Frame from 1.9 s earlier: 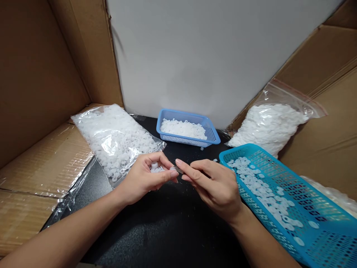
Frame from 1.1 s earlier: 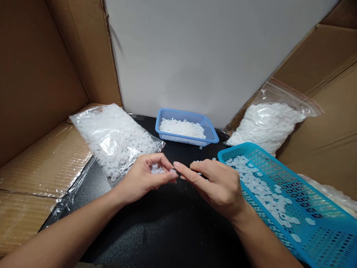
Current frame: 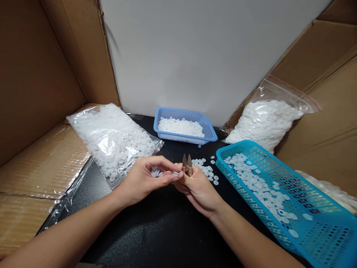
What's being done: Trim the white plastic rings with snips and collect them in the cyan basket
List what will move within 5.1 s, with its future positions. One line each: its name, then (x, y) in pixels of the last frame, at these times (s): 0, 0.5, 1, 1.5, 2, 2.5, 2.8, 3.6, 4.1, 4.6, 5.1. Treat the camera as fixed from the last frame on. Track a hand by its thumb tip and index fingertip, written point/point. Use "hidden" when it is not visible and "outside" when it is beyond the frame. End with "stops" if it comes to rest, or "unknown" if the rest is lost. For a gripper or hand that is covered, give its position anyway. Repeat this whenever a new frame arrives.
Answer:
metal thread snips: (187, 166) (187, 165) (159, 167) (190, 166) (189, 176) (195, 172) (195, 175) (191, 175) (192, 173) (191, 173) (188, 173)
handful of white plastic rings: (158, 173) (147, 154) (139, 154) (157, 168) (161, 167) (164, 171) (167, 170) (171, 174) (172, 173) (171, 175) (167, 177)
left hand: (179, 175)/(180, 174) (165, 148)/(159, 152) (152, 141)/(146, 145) (179, 167)/(167, 173) (179, 166)/(174, 168) (179, 172)/(174, 174) (176, 168)/(171, 173) (176, 166)/(172, 180) (178, 171)/(173, 180) (178, 167)/(172, 180) (174, 159)/(175, 179)
right hand: (174, 170)/(176, 179) (175, 159)/(182, 176) (156, 170)/(153, 167) (171, 165)/(168, 162) (170, 175)/(170, 168) (174, 170)/(170, 168) (170, 177)/(170, 167) (168, 179)/(169, 170) (170, 177)/(174, 171) stops

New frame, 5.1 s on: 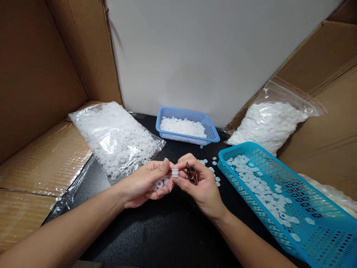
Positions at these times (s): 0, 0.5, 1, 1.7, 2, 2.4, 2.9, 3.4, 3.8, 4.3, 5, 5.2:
metal thread snips: (191, 173) (193, 169) (188, 172) (209, 154) (209, 152) (200, 172) (180, 165) (177, 169) (176, 171) stops
handful of white plastic rings: (170, 176) (174, 174) (173, 172) (181, 116) hidden hidden hidden hidden hidden hidden hidden hidden
white plastic ring: hidden hidden hidden hidden hidden (177, 169) (168, 165) (168, 167) (169, 170) stops
left hand: (177, 159)/(178, 179) (180, 164)/(179, 180) (180, 165)/(172, 176) (190, 111)/(186, 114) (191, 110)/(188, 116) (186, 169)/(183, 154) (173, 163)/(173, 159) (175, 168)/(174, 167) (174, 170)/(175, 169) (175, 171)/(175, 169) stops
right hand: (172, 177)/(176, 172) (175, 173)/(175, 169) (171, 178)/(169, 167) (200, 147)/(190, 152) (199, 146)/(187, 148) (186, 167)/(173, 158) (184, 170)/(181, 148) (183, 173)/(177, 154) (184, 174)/(173, 157) (184, 174)/(173, 158) (184, 174)/(174, 164) (185, 173)/(175, 163)

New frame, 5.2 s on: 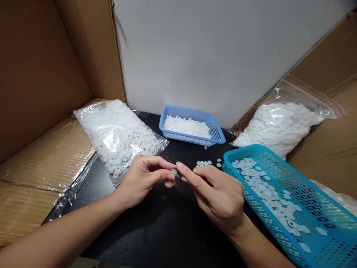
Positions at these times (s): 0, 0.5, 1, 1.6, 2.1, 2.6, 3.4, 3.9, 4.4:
metal thread snips: (181, 174) (181, 171) (180, 172) (180, 172) (180, 173) (193, 165) (171, 172) (181, 159) (193, 165)
left hand: (178, 175)/(177, 173) (176, 171)/(177, 168) (178, 172)/(178, 170) (177, 173)/(178, 171) (178, 174)/(178, 174) (181, 181)/(181, 163) (142, 131)/(146, 144) (163, 155)/(168, 151) (175, 170)/(178, 162)
right hand: (189, 174)/(178, 164) (189, 173)/(177, 162) (187, 174)/(176, 162) (187, 175)/(176, 163) (188, 175)/(176, 164) (192, 164)/(181, 152) (172, 172)/(162, 173) (167, 162)/(167, 164) (175, 168)/(173, 168)

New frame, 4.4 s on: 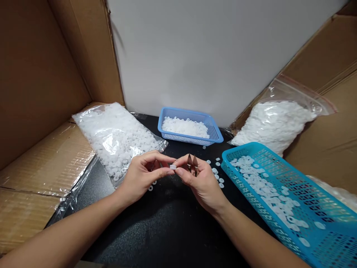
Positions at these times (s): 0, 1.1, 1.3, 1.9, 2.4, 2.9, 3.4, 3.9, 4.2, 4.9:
metal thread snips: (192, 165) (186, 159) (180, 163) (177, 167) (176, 168) (177, 168) (176, 169) (180, 169) (188, 157) (188, 171)
white plastic ring: (173, 167) (169, 163) (169, 162) (169, 164) (170, 169) (169, 166) (170, 168) (173, 169) (173, 170) (174, 174)
left hand: (175, 170)/(177, 162) (173, 163)/(172, 161) (174, 165)/(173, 162) (174, 167)/(173, 165) (176, 170)/(175, 170) (175, 169)/(174, 167) (177, 172)/(175, 170) (177, 173)/(178, 169) (177, 173)/(180, 166) (178, 175)/(182, 173)
right hand: (174, 169)/(172, 168) (187, 164)/(179, 146) (184, 168)/(175, 149) (183, 169)/(171, 155) (183, 170)/(169, 158) (184, 170)/(172, 159) (184, 170)/(173, 160) (188, 167)/(174, 158) (189, 160)/(181, 147) (174, 172)/(177, 174)

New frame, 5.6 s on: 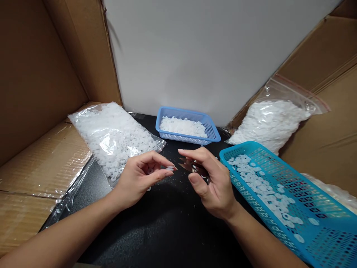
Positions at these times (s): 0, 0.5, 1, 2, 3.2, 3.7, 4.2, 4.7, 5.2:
metal thread snips: (192, 167) (178, 166) (176, 168) (190, 160) (189, 173) (157, 184) (202, 161) (191, 168) (190, 163)
white plastic ring: hidden hidden hidden hidden (173, 172) (162, 149) (171, 167) (173, 173) (172, 173)
left hand: (174, 172)/(173, 167) (173, 170)/(172, 163) (173, 171)/(174, 166) (167, 170)/(166, 169) (176, 173)/(175, 161) (164, 151)/(161, 146) (175, 171)/(173, 165) (176, 176)/(175, 173) (174, 174)/(178, 173)
right hand: (188, 169)/(178, 153) (185, 168)/(172, 156) (182, 170)/(172, 159) (189, 163)/(186, 165) (172, 172)/(176, 173) (157, 188)/(153, 185) (205, 164)/(201, 167) (171, 172)/(176, 173) (175, 172)/(177, 168)

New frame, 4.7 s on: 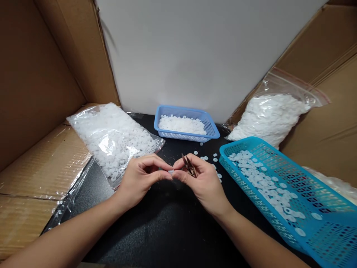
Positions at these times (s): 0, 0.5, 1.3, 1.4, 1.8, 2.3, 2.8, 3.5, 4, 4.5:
metal thread snips: (189, 166) (188, 161) (188, 161) (188, 160) (188, 160) (188, 161) (196, 168) (202, 165) (177, 163) (175, 164)
white plastic ring: (171, 172) (171, 172) (172, 173) (171, 172) (172, 174) (173, 174) (175, 172) (168, 167) (165, 162) (167, 163)
left hand: (174, 175)/(173, 171) (172, 173)/(176, 171) (172, 173)/(175, 172) (172, 173)/(175, 172) (171, 174)/(175, 173) (171, 175)/(177, 174) (175, 172)/(173, 177) (174, 166)/(173, 166) (170, 163)/(168, 161) (171, 164)/(172, 162)
right hand: (169, 171)/(174, 171) (173, 170)/(175, 166) (172, 172)/(174, 162) (173, 170)/(175, 161) (176, 167)/(173, 161) (174, 167)/(173, 160) (174, 168)/(177, 161) (190, 161)/(181, 159) (184, 167)/(174, 152) (180, 168)/(170, 154)

